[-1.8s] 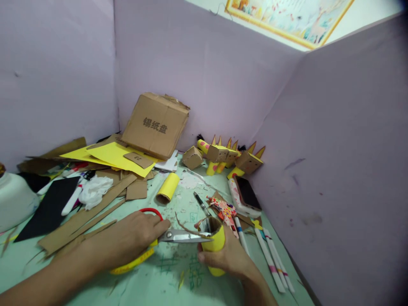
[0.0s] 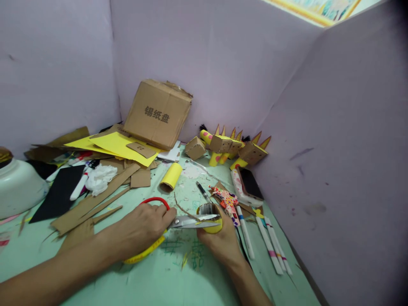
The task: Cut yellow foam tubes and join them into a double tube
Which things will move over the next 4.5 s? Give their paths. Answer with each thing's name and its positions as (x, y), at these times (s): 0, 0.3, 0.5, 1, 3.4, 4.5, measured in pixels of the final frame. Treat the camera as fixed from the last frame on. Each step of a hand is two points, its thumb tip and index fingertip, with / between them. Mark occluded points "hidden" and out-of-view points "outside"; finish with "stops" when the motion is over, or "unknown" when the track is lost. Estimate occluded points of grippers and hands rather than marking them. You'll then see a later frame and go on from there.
scissors with red and yellow handles: (171, 224) (169, 224) (169, 225) (169, 225) (163, 209) (167, 209)
yellow-covered cardboard tube: (210, 220) (212, 219) (213, 218) (213, 216) (226, 204) (206, 216)
left hand: (158, 219)/(170, 220) (156, 219)/(169, 220) (157, 220)/(170, 220) (155, 223)/(167, 224) (152, 207)/(170, 198) (157, 209)/(170, 206)

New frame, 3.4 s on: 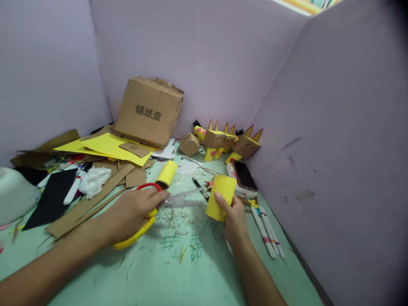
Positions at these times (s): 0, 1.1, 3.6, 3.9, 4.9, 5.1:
scissors with red and yellow handles: (158, 206) (163, 206) hidden (131, 169) (116, 173) (116, 173)
yellow-covered cardboard tube: (221, 197) (201, 210) (205, 208) (204, 207) (201, 202) (205, 199)
yellow-covered cardboard tube: (166, 174) (166, 174) (166, 174) (166, 174) (171, 167) (179, 177)
right hand: (216, 194)/(216, 191) (193, 214)/(193, 202) (190, 219)/(193, 203) (194, 213)/(197, 201) (190, 208)/(197, 192) (190, 207)/(198, 192)

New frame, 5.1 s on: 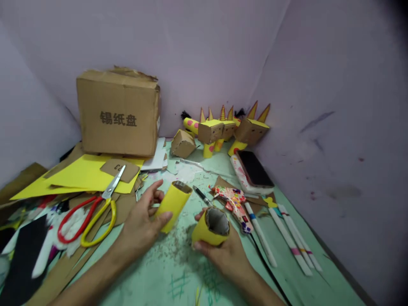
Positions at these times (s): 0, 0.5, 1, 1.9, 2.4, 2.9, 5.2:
yellow-covered cardboard tube: (211, 228) (201, 250) (202, 247) (203, 242) (203, 242) (203, 250) (203, 250)
yellow-covered cardboard tube: (172, 206) (173, 255) (178, 255) (176, 254) (175, 254) (177, 251) (173, 260)
left hand: (169, 210)/(163, 185) (192, 274)/(186, 246) (197, 279)/(191, 252) (184, 281)/(188, 250) (186, 280)/(184, 248) (187, 270)/(187, 236) unknown
right hand: (194, 246)/(201, 218) (186, 268)/(188, 237) unknown

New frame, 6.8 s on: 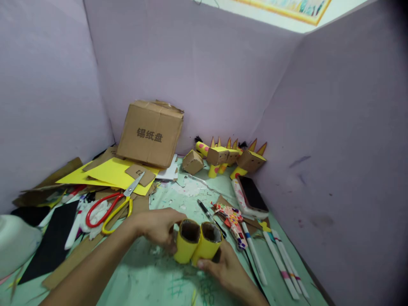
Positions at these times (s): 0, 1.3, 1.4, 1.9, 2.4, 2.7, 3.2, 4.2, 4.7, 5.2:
yellow-covered cardboard tube: (207, 245) (210, 239) (210, 239) (209, 240) (203, 236) (208, 242) (209, 245) (208, 247) (202, 243) (207, 244)
yellow-covered cardboard tube: (187, 241) (190, 240) (190, 241) (189, 236) (187, 232) (190, 240) (188, 244) (189, 244) (187, 243) (198, 240)
left hand: (174, 250)/(189, 238) (193, 256)/(196, 235) (192, 257)/(196, 239) (195, 250)/(194, 225) (192, 232)/(188, 221) (197, 252)/(193, 224) (198, 266)/(197, 239) (196, 254)/(196, 227) (198, 264)/(202, 239) (205, 291)/(197, 235)
right hand: (197, 263)/(197, 238) (198, 254)/(196, 235) (197, 255)/(194, 238) (207, 244)/(202, 220) (205, 229)/(197, 226) (207, 244)/(202, 223) (198, 260)/(198, 239) (204, 254)/(201, 231) (195, 269)/(205, 225) (197, 253)/(196, 233)

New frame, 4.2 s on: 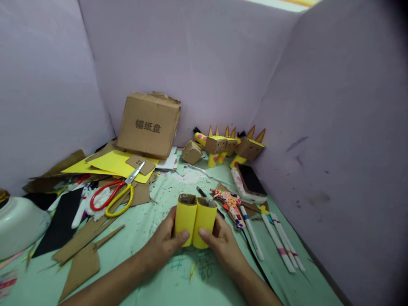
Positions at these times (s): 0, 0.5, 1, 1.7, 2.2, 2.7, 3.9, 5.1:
yellow-covered cardboard tube: (204, 224) (199, 221) (203, 222) (200, 230) (209, 243) (209, 245) (198, 223) (209, 233)
yellow-covered cardboard tube: (185, 219) (184, 220) (194, 218) (202, 215) (210, 227) (210, 230) (200, 211) (196, 223)
left hand: (191, 228)/(193, 207) (194, 239)/(199, 218) (202, 262)/(194, 215) (195, 234)/(196, 220) (200, 246)/(205, 228) unknown
right hand: (200, 229)/(198, 210) (191, 243)/(201, 205) (193, 229)/(193, 213) (194, 234)/(195, 215) (198, 246)/(202, 234) (204, 261)/(205, 236) (189, 227)/(194, 215) (206, 225)/(200, 224)

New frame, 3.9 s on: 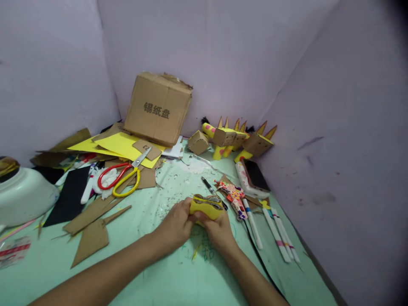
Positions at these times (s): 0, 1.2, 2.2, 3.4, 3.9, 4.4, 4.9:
yellow-covered cardboard tube: (205, 210) (217, 219) (215, 220) (196, 219) (193, 218) (198, 219) (192, 224)
yellow-covered cardboard tube: (208, 199) (204, 209) (203, 210) hidden (203, 211) (208, 211) (204, 221)
right hand: (196, 213)/(201, 202) (214, 212)/(207, 211) (207, 212)/(209, 208) (196, 221)/(194, 209) (196, 225)/(197, 220) (204, 228)/(207, 228) (195, 231)/(195, 229)

